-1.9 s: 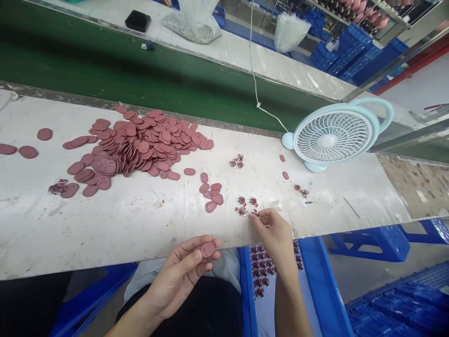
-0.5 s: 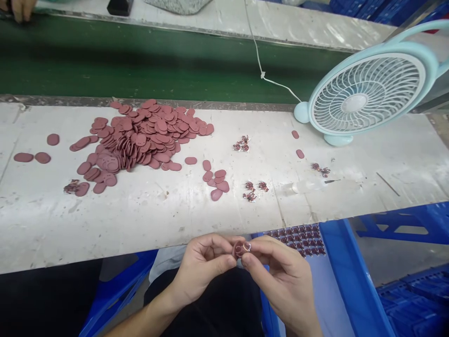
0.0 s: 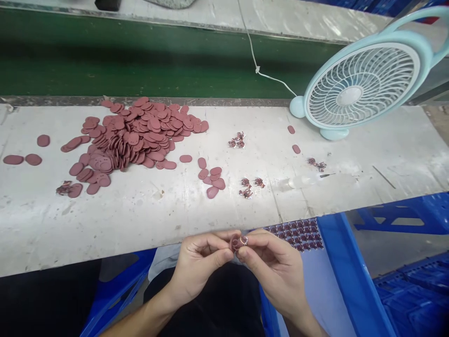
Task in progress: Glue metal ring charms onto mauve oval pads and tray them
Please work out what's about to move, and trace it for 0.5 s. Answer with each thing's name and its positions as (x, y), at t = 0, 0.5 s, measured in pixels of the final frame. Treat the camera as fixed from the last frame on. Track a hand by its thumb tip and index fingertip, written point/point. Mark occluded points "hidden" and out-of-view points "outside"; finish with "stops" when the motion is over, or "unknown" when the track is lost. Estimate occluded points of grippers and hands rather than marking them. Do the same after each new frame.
mauve oval pad: (235, 244) (257, 243)
metal ring charm: (242, 242) (266, 241)
left hand: (232, 251)/(232, 252) (233, 234)/(234, 219)
right hand: (242, 251)/(241, 245) (271, 247)/(271, 240)

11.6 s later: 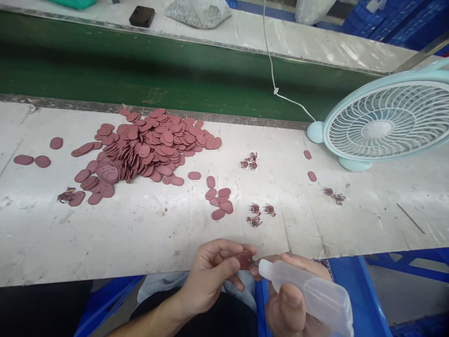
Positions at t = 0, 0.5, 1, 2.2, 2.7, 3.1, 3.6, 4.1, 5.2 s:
translucent glue bottle: hidden (316, 297) (329, 280) (314, 216) stops
mauve oval pad: (244, 259) (243, 262) (241, 262) (231, 253) (234, 264) (235, 274) (236, 275) (240, 270) (325, 315)
metal ring charm: (269, 210) (269, 210) (269, 210) (275, 237) (256, 263) (248, 275) (247, 274) (248, 267) (324, 312)
left hand: (241, 259)/(243, 251) (238, 261)/(241, 253) (236, 261)/(238, 255) (226, 253)/(228, 248) (229, 270)/(229, 263) (231, 289)/(229, 272) (236, 286)/(233, 285) (234, 279)/(234, 281) (222, 234)/(224, 228)

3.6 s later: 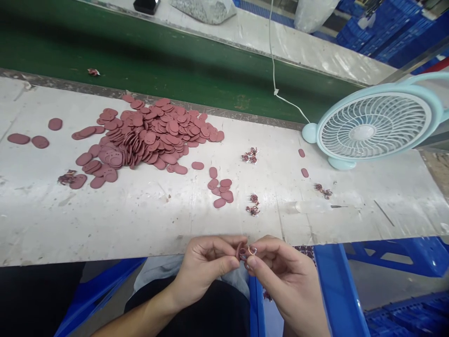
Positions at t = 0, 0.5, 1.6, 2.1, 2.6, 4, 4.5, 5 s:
mauve oval pad: (240, 251) (243, 247) (310, 296) (286, 290) (288, 288) hidden hidden hidden
metal ring charm: (248, 252) (252, 245) (314, 294) (288, 288) (290, 286) hidden hidden hidden
mauve oval pad: (219, 202) (219, 202) (223, 207) (215, 209) (205, 211) (254, 243) stops
left hand: (240, 260)/(238, 259) (238, 255)/(238, 256) (225, 219)/(226, 214) unknown
right hand: (248, 256)/(250, 254) (251, 251)/(251, 248) (312, 295)/(312, 295) (286, 286)/(287, 284) (292, 283)/(293, 283) unknown

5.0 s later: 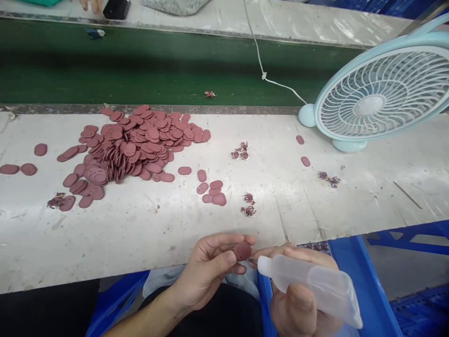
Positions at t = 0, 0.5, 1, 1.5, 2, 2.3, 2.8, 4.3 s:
mauve oval pad: (242, 251) (221, 241) (200, 226) (203, 233) (206, 242) (225, 256) (236, 265) (235, 257)
metal ring charm: (210, 94) (210, 94) (210, 94) (225, 78) (234, 238) (255, 255) (244, 262) (243, 254)
left hand: (238, 253)/(242, 239) (217, 240)/(221, 230) (194, 224)/(203, 216) unknown

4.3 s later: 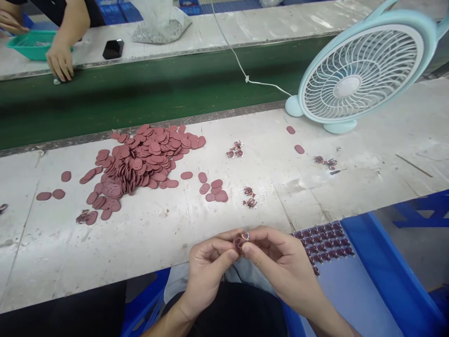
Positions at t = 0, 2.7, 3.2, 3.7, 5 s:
metal ring charm: (244, 238) (323, 275) (316, 276) hidden hidden
mauve oval pad: (187, 175) hidden hidden (188, 221) (241, 249)
right hand: (245, 246)/(238, 239) (321, 275)/(325, 274) (313, 273)/(316, 272) (334, 265)/(333, 265) unknown

